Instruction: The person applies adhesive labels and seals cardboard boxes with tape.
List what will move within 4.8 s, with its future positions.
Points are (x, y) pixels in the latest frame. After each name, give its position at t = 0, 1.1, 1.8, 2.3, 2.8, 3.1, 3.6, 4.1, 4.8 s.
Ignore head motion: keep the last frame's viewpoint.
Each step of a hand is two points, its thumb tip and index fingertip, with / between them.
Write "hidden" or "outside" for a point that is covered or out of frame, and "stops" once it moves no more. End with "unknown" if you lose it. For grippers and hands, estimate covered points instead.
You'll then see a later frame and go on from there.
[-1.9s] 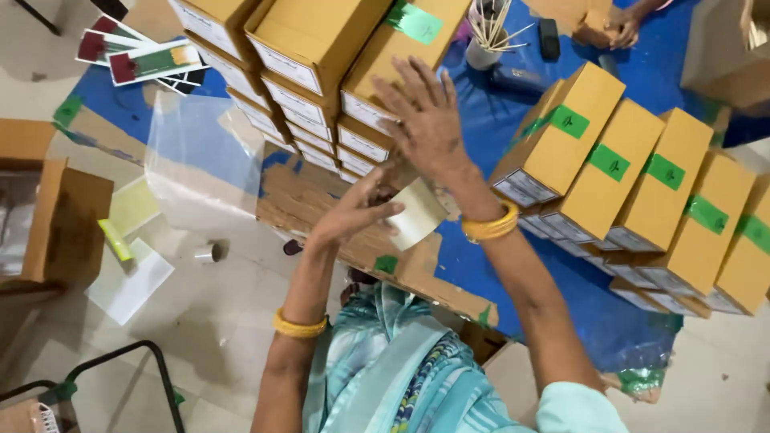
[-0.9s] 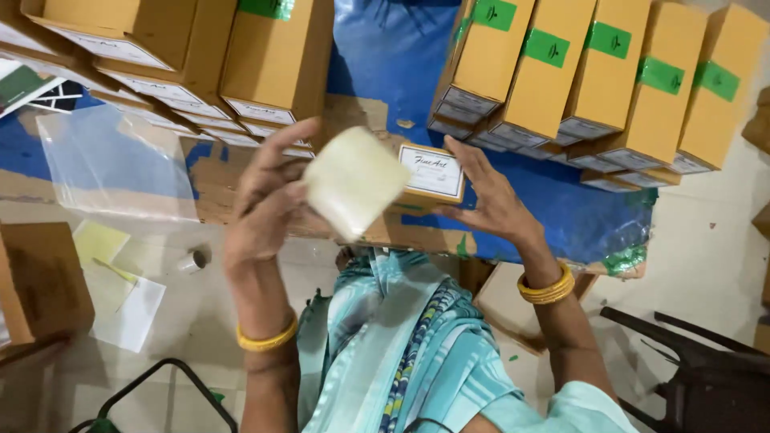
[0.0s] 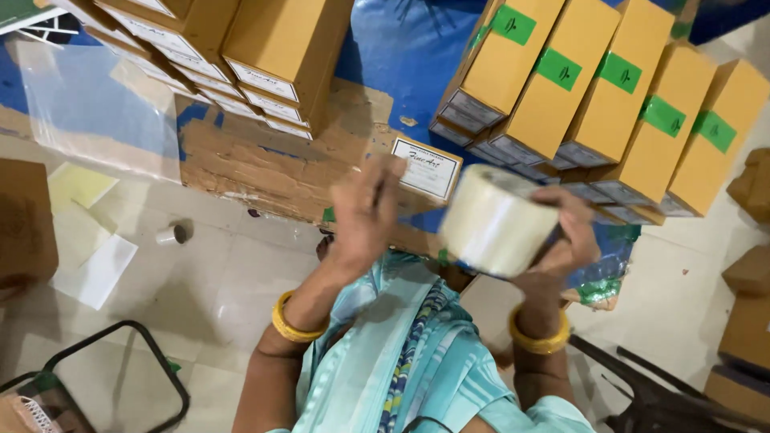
clear tape roll: (498, 223) (480, 192) (452, 166) (450, 160) (454, 155) (461, 148) (491, 82) (490, 102) (379, 156)
yellow labelled box with green tape: (421, 176) (421, 176) (421, 176) (421, 176) (421, 176) (421, 176) (393, 155) (371, 199) (498, 214)
small cutting blade: hidden hidden (460, 215) (483, 183) (440, 172) (448, 201) (475, 212) stops
left hand: (405, 161)/(406, 163) (413, 152)/(405, 143) (441, 184)/(460, 136) (455, 150)/(477, 135) (466, 133)/(464, 156) (468, 132)/(471, 151) (435, 57)/(461, 66) (488, 110)/(493, 73) (335, 158)/(348, 154)
right hand: (494, 229)/(557, 210) (481, 197)/(502, 167) (457, 214)/(464, 209) (488, 197)/(490, 184) (442, 182)/(440, 167) (458, 207)/(455, 197) (375, 195)/(400, 127) (379, 221)/(401, 157) (489, 256)/(513, 226)

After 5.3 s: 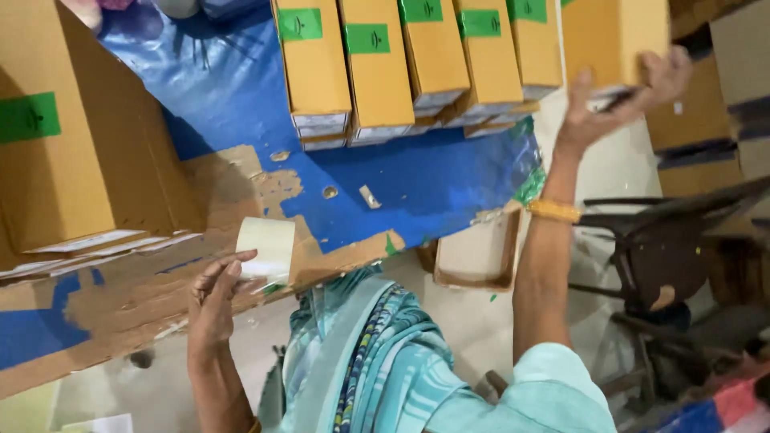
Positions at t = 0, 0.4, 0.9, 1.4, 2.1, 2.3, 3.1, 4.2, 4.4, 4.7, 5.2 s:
clear tape roll: (266, 251) (265, 262) (188, 314) (208, 292) (220, 309) (323, 276) (332, 249) (353, 198) (351, 191) (338, 175) (340, 179)
yellow labelled box with green tape: (614, 43) (525, 0) (504, 43) stops
yellow labelled box with green tape: (66, 132) (66, 132) (9, 183) (109, 152) (292, 225) (275, 209) stops
left hand: (233, 264)/(245, 256) (238, 279)/(250, 268) (168, 333)/(110, 295) (181, 310)/(129, 251) (168, 333)/(143, 242) (250, 302)/(248, 200) (261, 247)/(253, 243) (244, 207)/(248, 204) (239, 207)/(235, 205) (349, 172)/(321, 152) (340, 193)/(340, 159)
right hand: (577, 78)/(634, 61) (504, 82)/(548, 53) (103, 274)/(52, 246) (187, 204)/(150, 196) (311, 266)/(306, 199) (342, 250)/(340, 195) (332, 250)/(356, 228) (367, 205)/(348, 180) (364, 193)/(345, 168) (357, 197)/(349, 139) (370, 193)/(370, 183)

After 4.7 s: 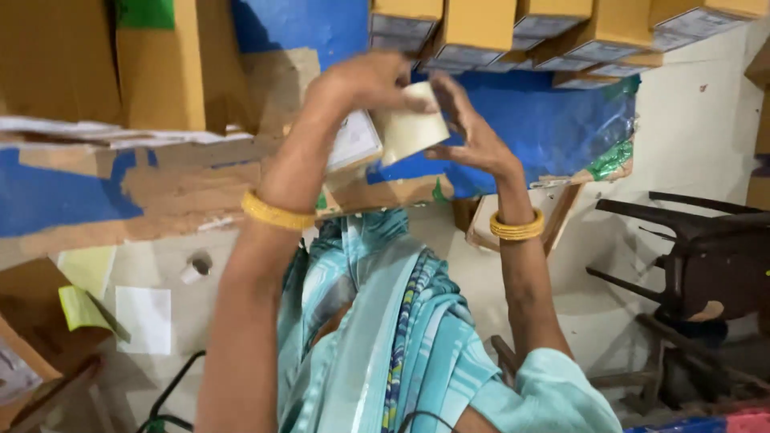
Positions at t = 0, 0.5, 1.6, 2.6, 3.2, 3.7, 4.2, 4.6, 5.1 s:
clear tape roll: (411, 123) (412, 128) (408, 122) (369, 10) (604, 353) (276, 247) (265, 242) (265, 206) (241, 213)
yellow labelled box with green tape: (353, 144) (353, 144) (353, 144) (326, 174) (360, 185) outside outside stops
yellow labelled box with green tape: (168, 60) (168, 60) (168, 60) (168, 60) (168, 60) (168, 60) (168, 60) (193, 18) (260, 55)
small cutting blade: hidden hidden (394, 161) hidden hidden (418, 166) stops
left hand: (425, 122)/(397, 92) (410, 145)/(417, 105) (409, 96)/(424, 107) (303, 8)/outside (438, 393)/(444, 368) (228, 338)/(227, 292) (248, 242)/(224, 203) (237, 204)/(184, 162) (212, 218)/(192, 169)
right hand: (425, 151)/(432, 83) (434, 146)/(436, 135) (408, 161)/(405, 151) (326, 213)/(319, 131) (369, 214)/(379, 147) (679, 65)/outside (398, 76)/(426, 31) (241, 127)/(206, 109) (296, 143)/(281, 94)

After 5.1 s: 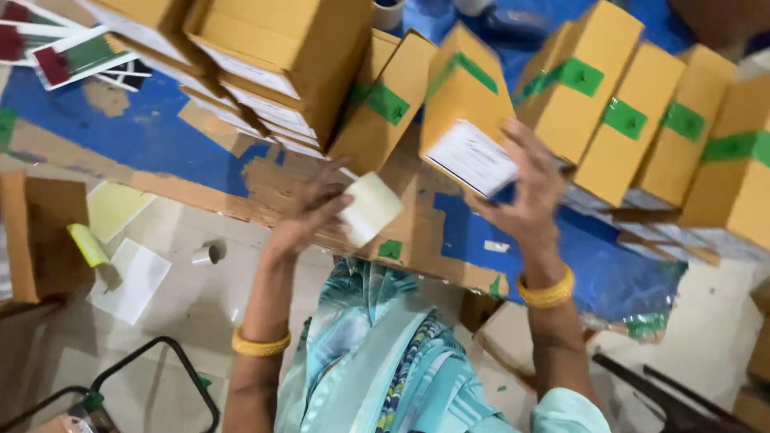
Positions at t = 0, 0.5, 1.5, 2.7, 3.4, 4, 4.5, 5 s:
clear tape roll: (369, 209) (422, 210) (538, 246) (507, 218) (487, 206) (494, 208) (500, 202) (568, 142)
yellow labelled box with green tape: (467, 111) (482, 220) (488, 194) stops
small cutting blade: (496, 247) hidden hidden hidden (478, 234) (501, 221) (469, 227) (510, 254)
left hand: (352, 203)/(348, 159) (393, 197)/(397, 150) (486, 196)/(482, 193) (430, 169)/(426, 166) (486, 216)/(488, 199) (500, 196)/(512, 201) (503, 193)/(510, 200) (529, 140)/(547, 137)
right hand: (462, 179)/(501, 144) (476, 252)/(508, 193) (521, 288)/(598, 233) (510, 227)/(518, 201) (482, 242)/(488, 233) (500, 230)/(506, 213) (477, 235)/(475, 220) (476, 217)/(482, 193)

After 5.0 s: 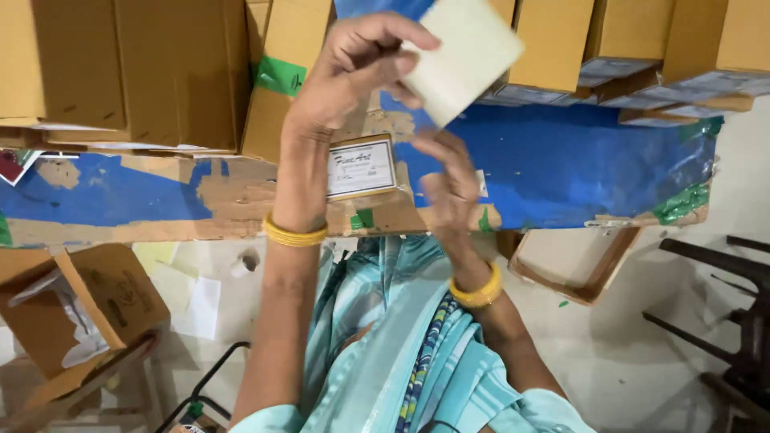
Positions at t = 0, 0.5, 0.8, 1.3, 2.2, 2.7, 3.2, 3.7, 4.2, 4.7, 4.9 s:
clear tape roll: (461, 55) (427, 39) (440, 43) (331, 133) (345, 204) (388, 188) (324, 212) (324, 210) (496, 233) (449, 236) (491, 200)
yellow labelled box with green tape: (361, 170) (339, 193) (362, 202) (766, 109) (488, 97) stops
yellow labelled box with green tape: (284, 77) (284, 77) (284, 77) (284, 77) (304, 88) (359, 52) (406, 182) (397, 175) stops
left hand: (415, 73)/(433, 60) (369, 46)/(377, 17) (385, 56)/(393, 25) (287, 156)/(286, 143) (327, 201)/(296, 165) (372, 181)/(361, 115) (301, 212)/(305, 167) (289, 220)/(285, 167) (408, 251)/(413, 151) (379, 194)/(379, 193) (336, 179)/(336, 203)
right hand: (410, 176)/(411, 145) (352, 225)/(354, 142) (372, 217)/(369, 146) (650, 134)/outside (335, 176)/(310, 148) (379, 137)/(405, 72) (428, 205)/(414, 126) (435, 221)/(433, 154) (532, 204)/(546, 172) (462, 264)/(522, 223) (495, 217)/(503, 195)

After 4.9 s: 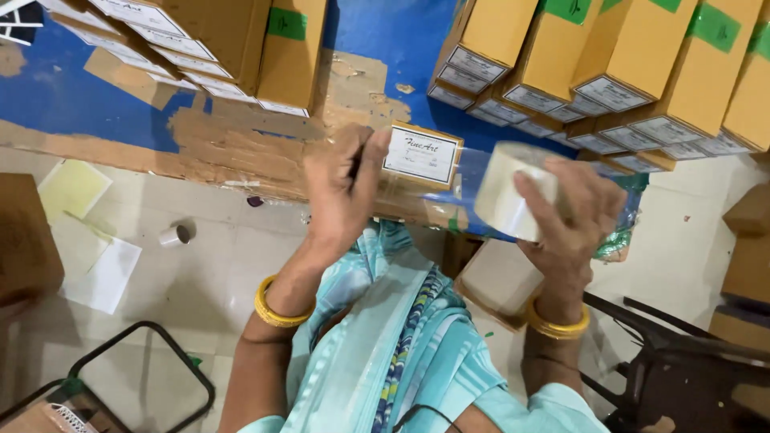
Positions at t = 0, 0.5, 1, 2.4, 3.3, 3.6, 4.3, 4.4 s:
clear tape roll: (517, 192) (493, 193) (484, 180) (472, 162) (499, 123) (509, 78) (503, 92) (462, 93)
yellow labelled box with green tape: (420, 160) (420, 160) (420, 160) (420, 160) (420, 160) (413, 168) (425, 194) (427, 204)
small cutting blade: hidden hidden hidden (494, 189) (471, 190) (487, 189) hidden hidden
left hand: (394, 137)/(383, 161) (391, 138)/(381, 151) (376, 155)/(374, 164) (478, 150)/(496, 147) (496, 110)/(507, 121) (471, 49)/(495, 49) (463, 71)/(485, 68) (425, 78)/(442, 75)
right hand: (511, 211)/(536, 186) (503, 217)/(483, 176) (481, 194)/(473, 164) (486, 200)/(490, 193) (475, 194)/(475, 184) (418, 171)/(435, 136) (413, 222)/(436, 151) (437, 226)/(451, 160)

